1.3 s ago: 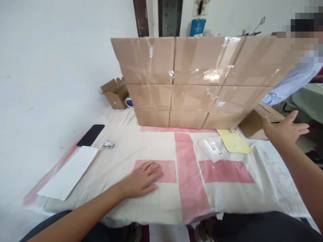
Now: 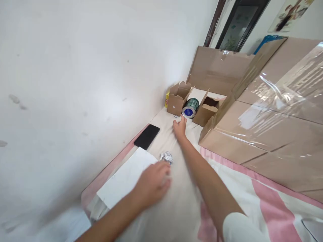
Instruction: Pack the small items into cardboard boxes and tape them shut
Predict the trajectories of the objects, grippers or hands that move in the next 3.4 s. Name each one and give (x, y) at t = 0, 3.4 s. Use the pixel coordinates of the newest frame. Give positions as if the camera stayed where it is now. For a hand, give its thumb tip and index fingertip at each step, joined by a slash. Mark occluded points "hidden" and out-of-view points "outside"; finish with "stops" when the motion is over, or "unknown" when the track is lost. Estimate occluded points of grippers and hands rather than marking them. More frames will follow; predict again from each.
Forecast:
long brown cardboard box: (178, 99) outside
left hand: (167, 180)/(168, 180) (219, 201)/(212, 197)

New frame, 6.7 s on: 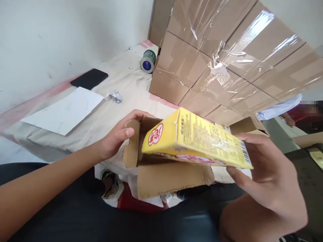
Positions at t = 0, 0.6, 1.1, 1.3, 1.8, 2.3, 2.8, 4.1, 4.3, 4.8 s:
long brown cardboard box: (169, 161) (169, 156) (168, 152) (168, 154) (168, 154) (166, 154) (178, 152) (167, 145) (170, 144) (175, 133)
yellow snack box: (194, 140) (184, 128) (170, 137) (172, 139) (170, 143) (169, 142) (177, 142) hidden hidden hidden
right hand: (226, 164)/(231, 137) (215, 144)/(220, 120) (194, 147)/(190, 129) (196, 149)/(191, 135) (195, 148)/(190, 135) (193, 146)/(185, 133) (204, 149)/(199, 136) (199, 146)/(202, 133) (198, 143)/(201, 132) (224, 134)/(217, 139)

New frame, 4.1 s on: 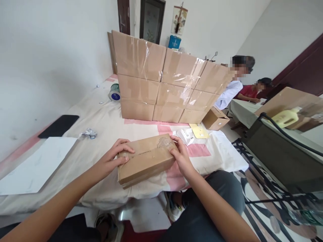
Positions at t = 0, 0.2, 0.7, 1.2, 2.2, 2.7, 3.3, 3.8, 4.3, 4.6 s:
long brown cardboard box: (146, 159) (148, 158) (150, 146) stops
left hand: (127, 154)/(131, 153) (131, 156)/(135, 159) (136, 158)/(140, 146) (136, 158)/(143, 147) (135, 157)/(146, 147) stops
right hand: (171, 150)/(171, 139) (170, 148)/(169, 138) (195, 131)/(192, 137) (189, 133)/(189, 134) (192, 140)/(199, 140) (191, 141)/(197, 141) (191, 141)/(198, 140) (192, 143)/(200, 142) stops

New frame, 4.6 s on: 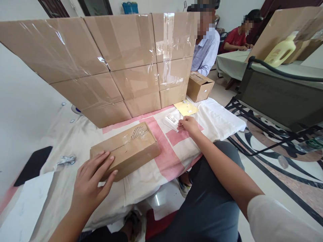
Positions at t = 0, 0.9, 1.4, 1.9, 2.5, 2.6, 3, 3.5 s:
right hand: (178, 123)/(185, 122) (179, 117)/(186, 119) (179, 116)/(185, 119) (179, 115)/(184, 118) (180, 112)/(186, 115) stops

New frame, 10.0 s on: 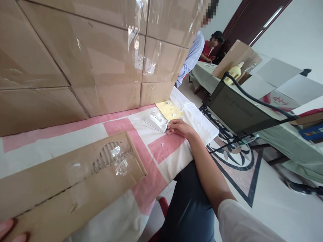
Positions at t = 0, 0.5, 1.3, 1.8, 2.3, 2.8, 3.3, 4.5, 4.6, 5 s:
right hand: (167, 125)/(169, 127) (166, 127)/(169, 127) (166, 124)/(163, 124) (167, 126)/(171, 133) outside outside outside outside outside outside

